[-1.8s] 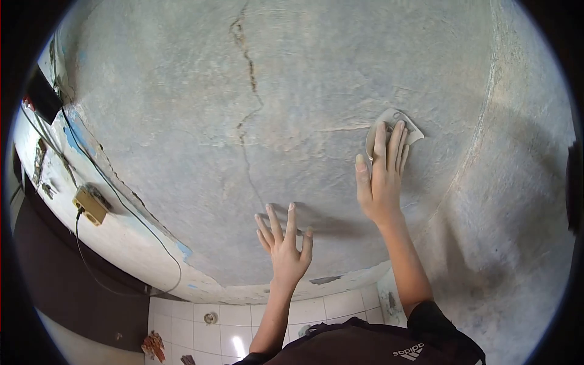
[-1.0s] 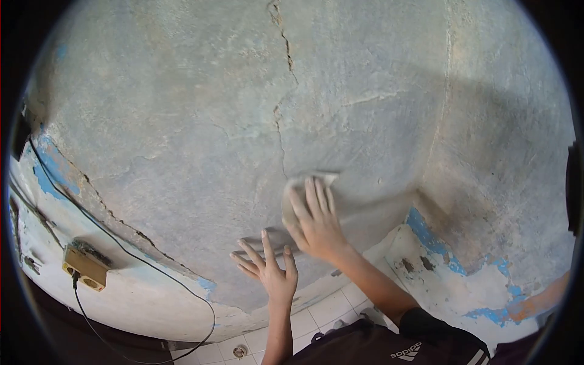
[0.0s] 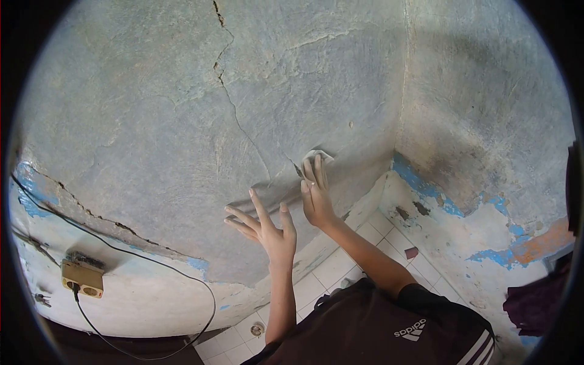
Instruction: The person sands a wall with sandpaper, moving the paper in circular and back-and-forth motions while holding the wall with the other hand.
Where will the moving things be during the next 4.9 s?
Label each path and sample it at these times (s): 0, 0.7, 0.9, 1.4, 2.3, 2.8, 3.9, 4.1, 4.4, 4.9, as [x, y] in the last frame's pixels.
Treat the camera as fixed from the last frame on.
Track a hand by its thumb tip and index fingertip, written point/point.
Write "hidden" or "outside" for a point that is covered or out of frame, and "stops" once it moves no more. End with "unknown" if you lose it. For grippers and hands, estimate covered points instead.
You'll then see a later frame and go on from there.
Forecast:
folded gray sandpaper sheet: [316, 164] [272, 143] [283, 186] [286, 182] [284, 167] [283, 179] [275, 186] [299, 144] [305, 137] [316, 159]
left hand: [281, 208]/[252, 192] [250, 223]/[223, 213] [256, 219]/[230, 206] [261, 215]/[237, 199] [262, 216]/[240, 201] [262, 217]/[241, 202] [259, 225]/[235, 208] [259, 224]/[235, 207] [263, 218]/[240, 202] [293, 189]/[271, 172]
right hand: [306, 182]/[306, 160] [267, 180]/[255, 149] [276, 210]/[262, 188] [275, 205]/[270, 179] [272, 199]/[269, 166] [266, 208]/[269, 176] [270, 201]/[267, 181] [278, 177]/[278, 150] [283, 168]/[286, 140] [306, 182]/[307, 154]

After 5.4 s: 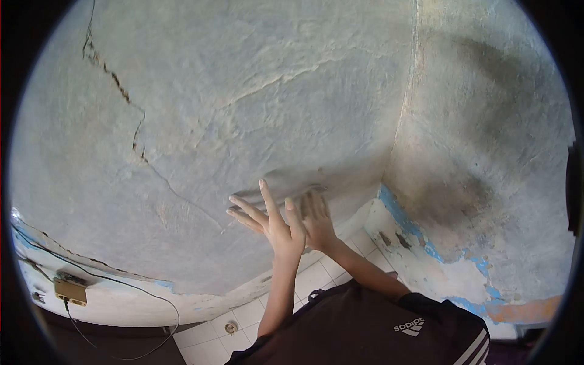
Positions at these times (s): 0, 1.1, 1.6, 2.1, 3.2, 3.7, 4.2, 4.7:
folded gray sandpaper sheet: [310, 201] [354, 148] [329, 143] [270, 181] [201, 223] [216, 226] [225, 222] [273, 190]
left hand: [288, 203]/[263, 182] [321, 187]/[293, 172] [288, 200]/[259, 185] [230, 236]/[201, 222] [200, 279]/[183, 262] [204, 277]/[183, 261] [213, 272]/[185, 258] [247, 248]/[218, 231]
right hand: [296, 220]/[302, 197] [337, 170]/[340, 141] [302, 175]/[308, 137] [247, 213]/[252, 175] [186, 243]/[186, 214] [201, 246]/[198, 221] [206, 241]/[210, 214] [254, 212]/[253, 187]

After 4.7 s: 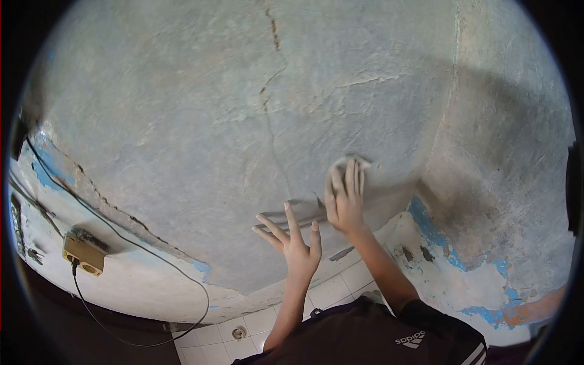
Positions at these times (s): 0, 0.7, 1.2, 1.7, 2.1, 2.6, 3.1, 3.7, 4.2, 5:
folded gray sandpaper sheet: [348, 173] [410, 142] [416, 124] [396, 134] [388, 122] [359, 148] [267, 199] [273, 243] [300, 247] [354, 188]
right hand: [326, 192]/[330, 169] [401, 159]/[404, 140] [406, 140]/[410, 117] [385, 155]/[387, 128] [375, 149]/[378, 118] [340, 175]/[352, 142] [252, 223]/[252, 192] [261, 257]/[269, 236] [290, 254]/[302, 239] [340, 207]/[347, 184]

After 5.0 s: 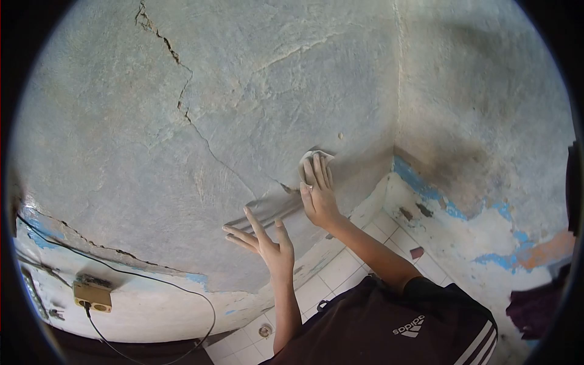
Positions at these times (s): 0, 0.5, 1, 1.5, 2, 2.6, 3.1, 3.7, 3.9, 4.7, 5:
folded gray sandpaper sheet: [316, 165] [328, 118] [346, 87] [330, 107] [307, 128] [261, 205] [255, 237] [270, 235] [289, 222] [329, 188] [359, 156]
left hand: [278, 223]/[247, 210] [314, 180]/[281, 171] [329, 147]/[297, 138] [324, 155]/[293, 148] [290, 186]/[259, 179] [231, 246]/[203, 236] [231, 261]/[206, 248] [246, 249]/[221, 235] [254, 247]/[228, 230] [317, 192]/[303, 167] [337, 180]/[328, 154]
right hand: [306, 188]/[308, 163] [319, 146]/[316, 116] [331, 114]/[336, 83] [317, 138]/[317, 104] [292, 165]/[294, 127] [250, 229]/[250, 201] [244, 254]/[245, 231] [257, 252]/[262, 233] [279, 229]/[291, 211] [317, 197]/[330, 179] [342, 168]/[351, 155]

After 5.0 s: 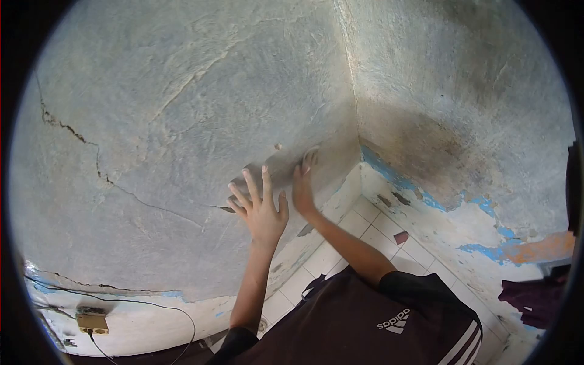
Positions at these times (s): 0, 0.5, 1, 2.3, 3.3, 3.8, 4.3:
folded gray sandpaper sheet: [310, 159] [307, 170] [316, 123] [307, 34] outside [220, 82] [185, 128]
left hand: [281, 193]/[265, 170] [285, 187]/[278, 164] [289, 192]/[282, 166] [276, 99]/[249, 81] [237, 90]/[207, 79] [189, 132]/[162, 117] [162, 213]/[140, 203]
right hand: [292, 175]/[303, 159] [298, 175]/[311, 161] [305, 143]/[316, 123] [294, 59]/[291, 30] [259, 31]/outside [229, 107]/[204, 76] [190, 164]/[161, 141]

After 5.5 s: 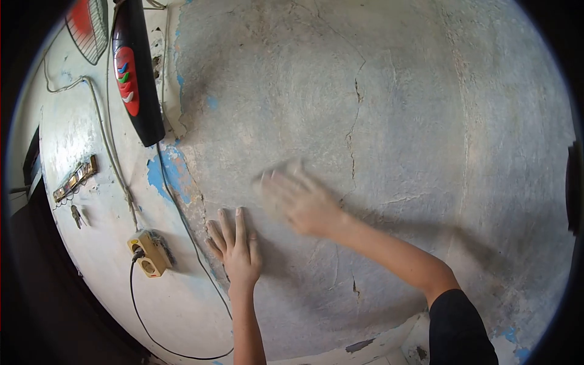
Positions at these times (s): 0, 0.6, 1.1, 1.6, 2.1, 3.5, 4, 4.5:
folded gray sandpaper sheet: [278, 182] [345, 177] [398, 172] [435, 160] [447, 162] [422, 146] [407, 144] [390, 186]
left hand: [250, 235]/[237, 212] [293, 221]/[276, 195] [354, 199]/[334, 173] [389, 193]/[369, 172] [410, 188]/[397, 167] [397, 189]/[383, 171] [378, 197]/[360, 178] [338, 212]/[318, 191]
right hand: [280, 224]/[260, 195] [335, 202]/[332, 173] [390, 195]/[389, 169] [416, 185]/[417, 162] [436, 174]/[439, 154] [411, 172]/[407, 149] [402, 164]/[400, 140] [381, 201]/[380, 176]

